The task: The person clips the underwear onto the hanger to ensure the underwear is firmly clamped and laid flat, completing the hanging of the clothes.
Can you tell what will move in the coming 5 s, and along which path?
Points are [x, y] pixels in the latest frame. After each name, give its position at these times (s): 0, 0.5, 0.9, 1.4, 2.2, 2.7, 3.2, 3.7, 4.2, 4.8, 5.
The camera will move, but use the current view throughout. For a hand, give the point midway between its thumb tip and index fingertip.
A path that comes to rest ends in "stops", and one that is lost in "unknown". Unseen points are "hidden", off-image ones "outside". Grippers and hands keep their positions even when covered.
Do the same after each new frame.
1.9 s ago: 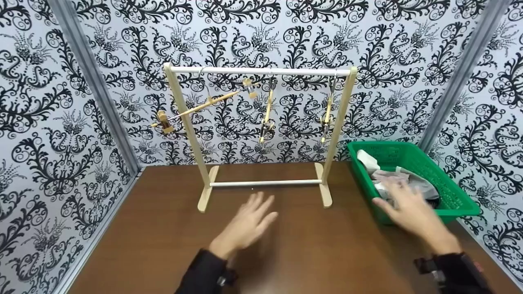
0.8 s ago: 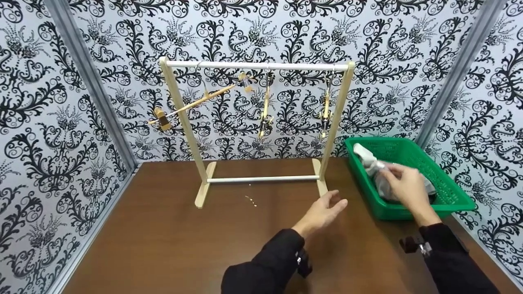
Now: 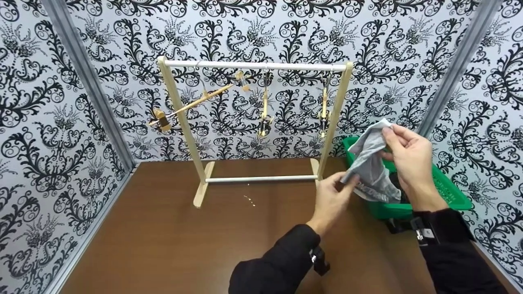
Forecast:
gray boxer briefs: [373, 165] [353, 186] [324, 184] [293, 184] [276, 192] [269, 208] [272, 206] [269, 220] [269, 224] stops
left hand: [360, 179] [337, 166] [314, 156] [289, 149] [220, 167] [224, 173] [220, 174] [221, 196] [228, 199] [238, 234] [237, 237]
right hand: [385, 130] [348, 154] [327, 186] [294, 203] [323, 175] [324, 173] [327, 173] [316, 187] [304, 191] [304, 233] [305, 237]

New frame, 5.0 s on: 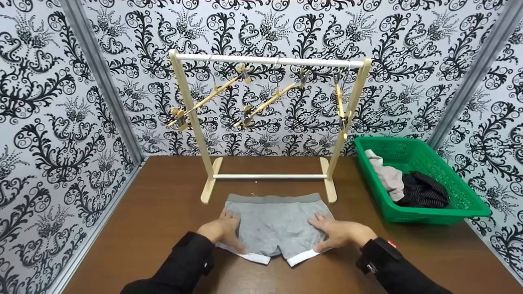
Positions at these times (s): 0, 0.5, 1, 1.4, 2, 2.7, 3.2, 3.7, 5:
wooden clip hanger: [340, 102] [340, 102] [340, 102] [340, 102] [339, 103] [342, 98] [342, 103] [338, 119] [308, 162]
left hand: [244, 235] [252, 226] [283, 156] [321, 120] [339, 107] [347, 104] [346, 113] [345, 136] [278, 171]
right hand: [313, 237] [312, 214] [349, 138] [348, 125] [350, 125] [351, 123] [354, 144] [354, 169] [342, 180]

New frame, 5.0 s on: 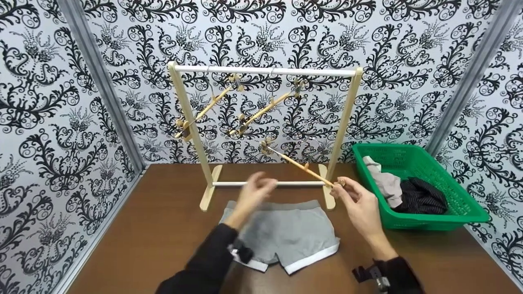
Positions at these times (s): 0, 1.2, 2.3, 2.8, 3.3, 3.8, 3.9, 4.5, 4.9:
gray boxer briefs: [282, 234] [282, 234] [282, 234] [282, 234] [282, 234] [282, 234] [282, 234] [247, 224] [251, 225]
wooden clip hanger: [305, 169] [281, 181] [279, 199] stops
left hand: [275, 178] [241, 177] [244, 201] [242, 196] [234, 205] [233, 209] [233, 209] [239, 205] [234, 204]
right hand: [337, 186] [315, 177] [311, 197] [308, 193] [267, 204] [246, 200] [244, 199] [247, 201] [240, 196]

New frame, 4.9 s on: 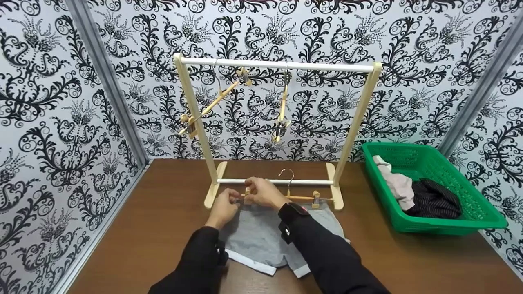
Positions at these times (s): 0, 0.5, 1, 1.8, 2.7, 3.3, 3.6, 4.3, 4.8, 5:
gray boxer briefs: [266, 235] [269, 236] [269, 235] [271, 234] [295, 234] [295, 234] [295, 234] [295, 234] [311, 231] [310, 231]
wooden clip hanger: [287, 198] [287, 198] [284, 198] [281, 198] [272, 198] [284, 201] [284, 201] [276, 201] stops
left hand: [240, 203] [241, 208] [241, 208] [240, 203] [239, 196] [258, 189] [290, 193] [308, 206] stops
right hand: [246, 195] [247, 203] [244, 201] [243, 201] [266, 186] [316, 195] [323, 207] [319, 213] stops

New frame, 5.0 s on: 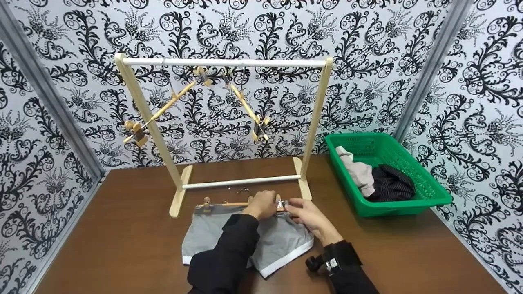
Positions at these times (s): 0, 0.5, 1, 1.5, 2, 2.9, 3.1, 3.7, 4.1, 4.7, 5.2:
gray boxer briefs: [268, 236] [268, 236] [265, 236] [263, 238] [263, 238] [264, 239] [264, 239] [265, 239] [265, 238] [264, 239] [255, 238]
left hand: [278, 204] [281, 198] [282, 195] [285, 194] [286, 195] [286, 190] [285, 189] [286, 190] [287, 190] [288, 193] [273, 192]
right hand: [289, 206] [288, 204] [291, 200] [290, 198] [289, 199] [293, 199] [293, 198] [294, 195] [295, 193] [298, 196] [297, 199]

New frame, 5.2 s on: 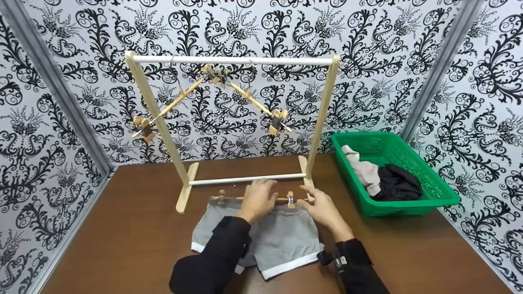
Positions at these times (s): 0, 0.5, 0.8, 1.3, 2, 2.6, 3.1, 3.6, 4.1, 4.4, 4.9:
gray boxer briefs: [263, 236] [263, 236] [263, 236] [263, 236] [263, 236] [268, 230] [293, 201] [315, 174] [323, 155] [319, 147] [318, 151]
wooden clip hanger: [257, 199] [259, 199] [259, 199] [259, 199] [263, 199] [269, 192] [287, 165] [308, 129] [322, 105] [319, 98] [317, 102]
left hand: [278, 190] [253, 197] [254, 198] [254, 199] [262, 204] [269, 193] [289, 165] [303, 138] [322, 110] [319, 101] [319, 106]
right hand: [302, 196] [293, 205] [293, 209] [293, 211] [294, 205] [299, 201] [321, 177] [347, 154] [346, 129] [337, 120] [331, 125]

